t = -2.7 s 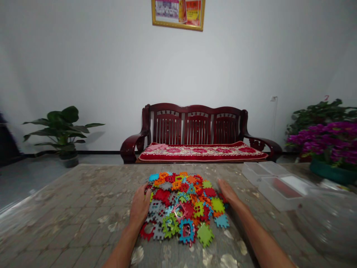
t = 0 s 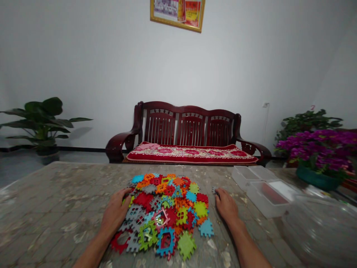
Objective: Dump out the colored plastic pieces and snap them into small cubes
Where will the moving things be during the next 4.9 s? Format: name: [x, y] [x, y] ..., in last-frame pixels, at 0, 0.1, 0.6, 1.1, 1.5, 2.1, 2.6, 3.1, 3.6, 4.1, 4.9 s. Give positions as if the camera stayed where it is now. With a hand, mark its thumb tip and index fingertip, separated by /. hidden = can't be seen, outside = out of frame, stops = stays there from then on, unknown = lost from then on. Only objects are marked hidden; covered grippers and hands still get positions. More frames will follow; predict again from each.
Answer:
gray plastic piece: [215, 191] [215, 190] [216, 188] [220, 187] [223, 185] [223, 185] [223, 185] [223, 185] [223, 185] [223, 185] [216, 188]
red plastic piece: [202, 198] [202, 198] [202, 198] [202, 198] [202, 198] [202, 198] [208, 192] [213, 188] [211, 192] [214, 194] [219, 196]
left hand: [129, 195]/[131, 191] [129, 195]/[131, 191] [126, 187]/[123, 183] unknown
right hand: [218, 196]/[215, 191] [218, 196]/[215, 190] [218, 193]/[216, 189] [215, 193]/[213, 188] [219, 192]/[216, 189] [206, 200]/[204, 190] [211, 197]/[208, 185] [216, 192]/[215, 185] [213, 195]/[211, 191] [220, 192]/[222, 186] [219, 196]/[217, 186]

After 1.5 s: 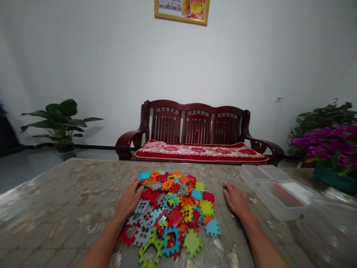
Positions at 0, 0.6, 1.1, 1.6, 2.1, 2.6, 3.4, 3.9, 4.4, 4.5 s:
red plastic piece: [208, 197] [208, 197] [214, 191] [220, 186] [218, 191] [221, 193] [226, 195] [225, 210] stops
right hand: [226, 191]/[223, 188] [212, 199]/[210, 189] [217, 195]/[215, 183] [223, 191]/[222, 184] [219, 194]/[217, 190] [228, 191]/[229, 185] [226, 195]/[224, 185] [218, 193]/[217, 199] [201, 186]/[202, 178] [200, 187]/[200, 181]

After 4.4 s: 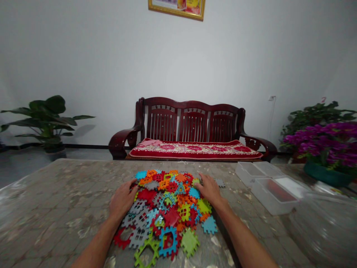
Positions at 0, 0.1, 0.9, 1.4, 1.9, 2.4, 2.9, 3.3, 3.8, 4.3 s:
lime green plastic piece: [196, 182] [196, 182] [232, 183] [229, 181] stops
orange plastic piece: hidden hidden [200, 181] [200, 181] [200, 181] [200, 181] [215, 179] [229, 186] [226, 187] [223, 187]
right hand: [198, 184]/[199, 176] [197, 185]/[197, 179] [235, 185]/[233, 179] [229, 185]/[226, 181] [217, 187]/[213, 185] [197, 183]/[199, 177] [213, 182]/[212, 176] [230, 191]/[226, 181] [224, 193]/[218, 187] [225, 192]/[222, 179]

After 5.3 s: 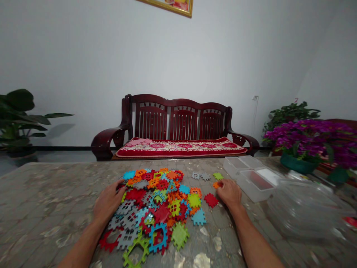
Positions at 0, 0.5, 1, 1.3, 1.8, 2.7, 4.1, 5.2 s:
orange plastic piece: [218, 185] [220, 183] [222, 181] [222, 179] [222, 178] stops
right hand: [222, 187]/[219, 184] [216, 182]/[216, 177] [222, 182]/[223, 177] [224, 180]/[222, 178] [216, 180]/[212, 174] [193, 178]/[194, 175] [212, 184]/[203, 180] [200, 181]/[201, 176]

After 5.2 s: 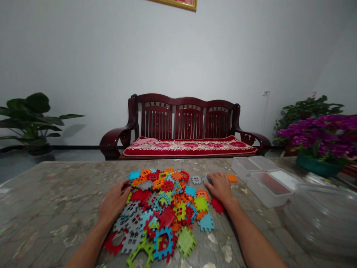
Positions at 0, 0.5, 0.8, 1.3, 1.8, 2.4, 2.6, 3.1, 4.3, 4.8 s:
right hand: [207, 182]/[207, 177] [207, 182]/[208, 179] [205, 182]/[201, 177] [204, 180]/[201, 178] [222, 181]/[216, 176] [231, 184]/[225, 178] [225, 181]/[218, 175] [185, 189]/[183, 181] [188, 182]/[184, 180] [205, 195]/[202, 185]

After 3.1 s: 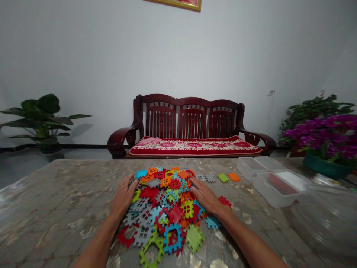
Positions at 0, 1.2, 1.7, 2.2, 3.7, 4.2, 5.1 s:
red plastic piece: [225, 203] [225, 203] [221, 202] [217, 201] [220, 219] stops
left hand: [135, 181]/[135, 176] [138, 181]/[139, 176] [138, 181]/[140, 176] [139, 182]/[140, 178] [138, 183]/[140, 179] stops
right hand: [192, 188]/[189, 180] [194, 181]/[190, 179] [211, 194]/[207, 184] [216, 202]/[210, 198] [200, 191]/[199, 193] [191, 192]/[187, 189] [214, 179]/[210, 180]

